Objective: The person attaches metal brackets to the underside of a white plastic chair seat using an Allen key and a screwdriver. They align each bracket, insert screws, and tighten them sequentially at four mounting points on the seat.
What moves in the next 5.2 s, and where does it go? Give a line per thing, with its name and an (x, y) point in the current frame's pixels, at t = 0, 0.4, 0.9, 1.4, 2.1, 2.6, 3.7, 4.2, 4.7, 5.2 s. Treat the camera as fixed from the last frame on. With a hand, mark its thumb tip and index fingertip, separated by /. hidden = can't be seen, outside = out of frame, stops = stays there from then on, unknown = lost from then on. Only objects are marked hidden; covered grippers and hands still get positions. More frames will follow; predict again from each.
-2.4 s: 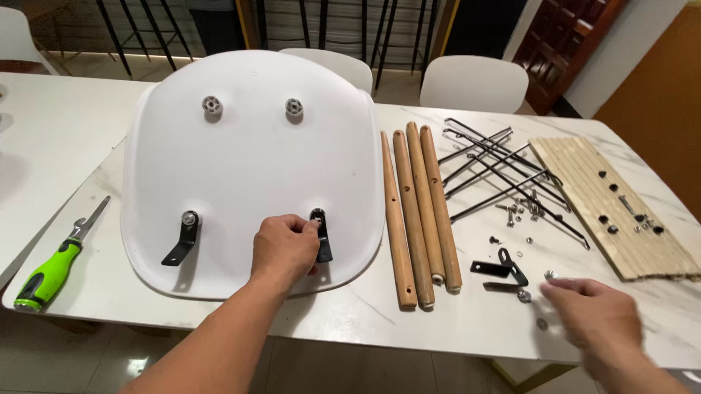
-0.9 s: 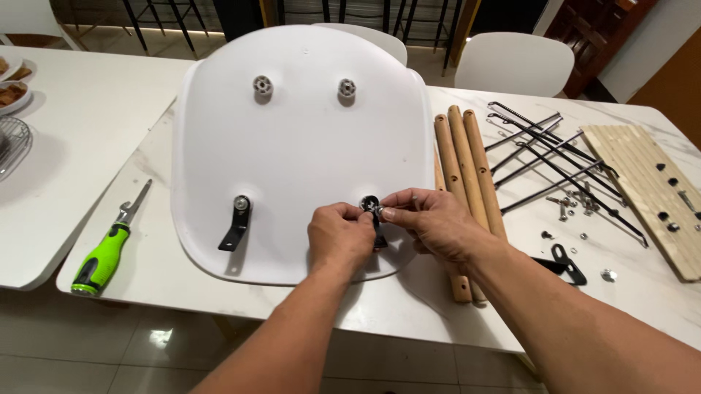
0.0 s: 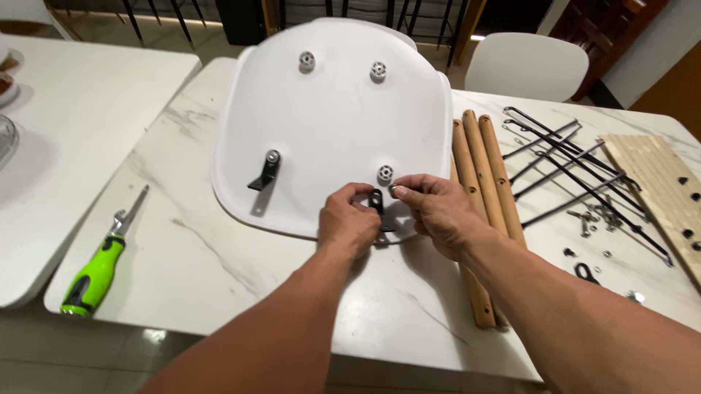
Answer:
white plastic chair seat: (334, 134) (340, 105) (342, 101) (341, 107) (341, 113) stops
black metal angle bracket: (378, 212) (388, 159) (383, 147) (392, 140) (392, 134) (393, 134) (394, 138) stops
short silver bolt with washer: (394, 190) (399, 181) (408, 155) (400, 167) (411, 162) (394, 128) (391, 127) (391, 124) hidden hidden
left hand: (369, 212)/(369, 192) (387, 160)/(386, 155) (377, 147)/(380, 147) (384, 140)/(388, 142) (385, 136)/(389, 142) stops
right hand: (396, 189)/(394, 189) (400, 181)/(394, 183) (413, 152)/(411, 156) (401, 163)/(400, 168) (413, 158)/(410, 163) (400, 124)/(395, 129) (400, 130)/(395, 125) (402, 132)/(399, 129) (388, 123)/(403, 131) (383, 119)/(399, 136)

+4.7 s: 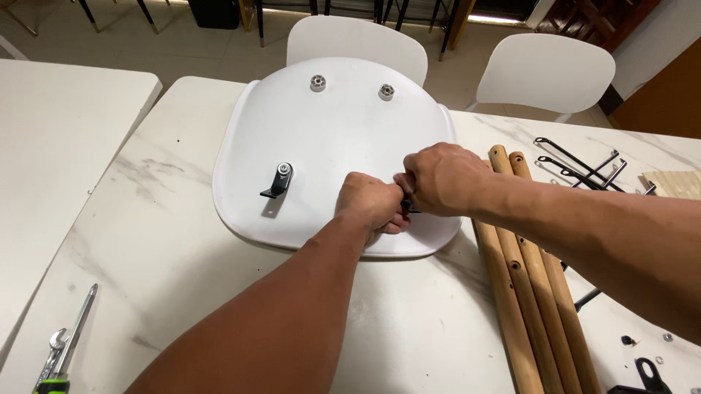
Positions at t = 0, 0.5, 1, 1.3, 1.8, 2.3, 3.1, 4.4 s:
black metal angle bracket: (407, 206) (409, 206) (410, 207) (410, 207) (407, 206) (401, 205) (404, 192) (401, 195)
silver Allen key: hidden hidden hidden hidden hidden hidden (426, 181) (417, 170)
right hand: (401, 180)/(418, 187) (394, 174)/(413, 191) (404, 181)/(425, 193) (397, 171)/(429, 203) (400, 172)/(424, 189) (402, 181)/(411, 181) (439, 183)/(431, 189) (418, 173)/(423, 169)

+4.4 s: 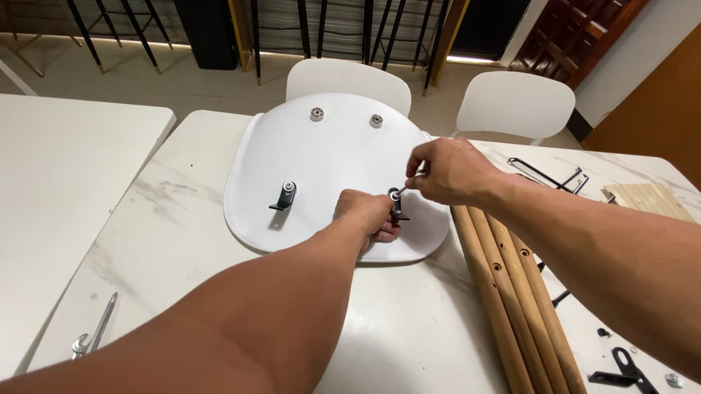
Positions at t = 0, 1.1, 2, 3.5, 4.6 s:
right hand: (411, 186)/(415, 183) (397, 174)/(402, 177) (415, 174)/(411, 157) (403, 166)/(410, 172) (412, 176)/(412, 172)

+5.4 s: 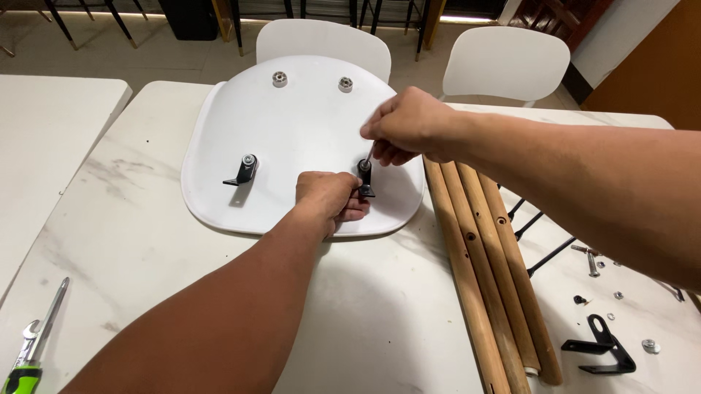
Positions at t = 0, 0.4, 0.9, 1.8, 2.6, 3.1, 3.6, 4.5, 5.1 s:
right hand: (359, 130)/(369, 145) (375, 140)/(379, 141) (363, 141)/(372, 145) (369, 139)/(386, 146) (369, 142)/(380, 149) (378, 140)/(383, 141) (370, 152)/(370, 145) (367, 130)/(387, 137) (372, 128)/(392, 156)

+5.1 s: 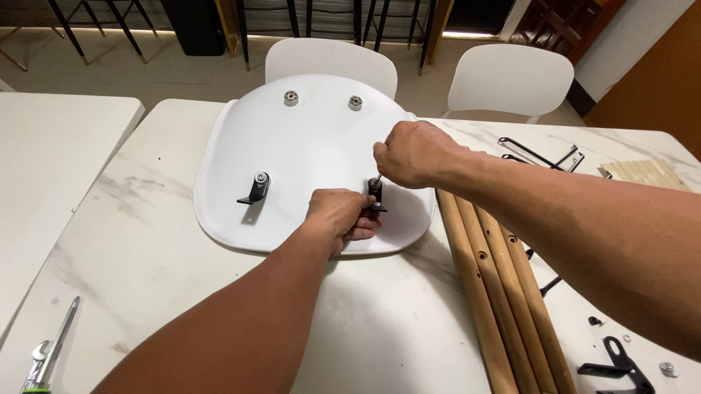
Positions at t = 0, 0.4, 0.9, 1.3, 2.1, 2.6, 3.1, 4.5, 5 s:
white plastic chair seat: (314, 164) (314, 164) (314, 164) (314, 164) (316, 161) (311, 190) (319, 274) (333, 312) (333, 326)
black metal angle bracket: (376, 197) (374, 198) (373, 198) (372, 194) (372, 194) (374, 236) (408, 371) outside outside
black metal angle bracket: (257, 189) (257, 189) (257, 189) (257, 189) (261, 185) (249, 229) (241, 362) outside outside
black metal angle bracket: (609, 363) (609, 363) (609, 363) (609, 363) (609, 363) (609, 363) (609, 363) (609, 363) (592, 368)
silver Allen key: (379, 175) (380, 176) (382, 172) (382, 107) (439, 191) hidden hidden hidden hidden
left hand: (369, 197)/(373, 207) (371, 199)/(369, 209) (368, 198)/(371, 209) (355, 190)/(370, 208) (258, 190)/(257, 198) (248, 237)/(252, 234) (241, 371)/(236, 361) outside outside
right hand: (380, 146)/(399, 173) (389, 149)/(393, 185) (388, 147)/(395, 182) (406, 101)/(399, 145) (456, 156)/(446, 173) (378, 242)/(376, 259) (404, 376)/(404, 372) outside (598, 367)/(598, 354)

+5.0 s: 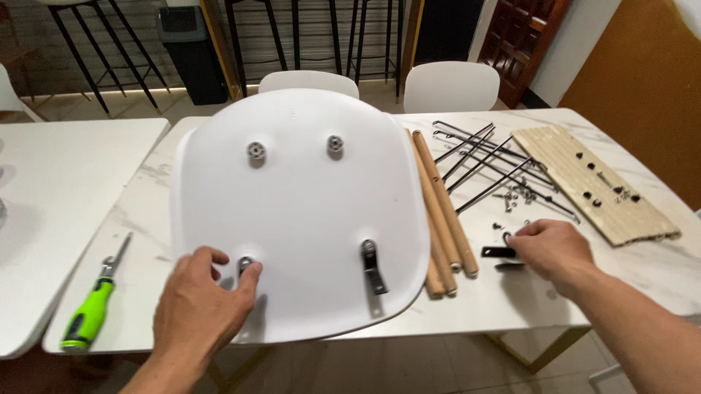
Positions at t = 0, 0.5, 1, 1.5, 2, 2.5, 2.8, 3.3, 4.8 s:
black metal angle bracket: (502, 250) (512, 202) (346, 185) (263, 155) (259, 155) (264, 158) (264, 160) (267, 161) (256, 160)
short silver bolt with washer: (563, 247) (563, 247) (563, 247) (563, 247) (563, 247) (563, 247) (563, 247) hidden (245, 146)
left hand: (257, 271)/(224, 269) (428, 250)/(421, 261) (329, 184)/(343, 193) (271, 161)/(272, 169) (261, 159)/(262, 169) (265, 161)/(263, 165) (262, 160)/(264, 165) (265, 163)/(267, 167) (257, 154)/(263, 150)
right hand: (504, 246)/(509, 243) (503, 212)/(504, 213) (358, 195)/(350, 192) (277, 160)/(272, 157) (320, 200)/(327, 199) (479, 245)/(473, 224) (577, 259)/(582, 260) (566, 240)/(571, 243) (267, 150)/(271, 148)

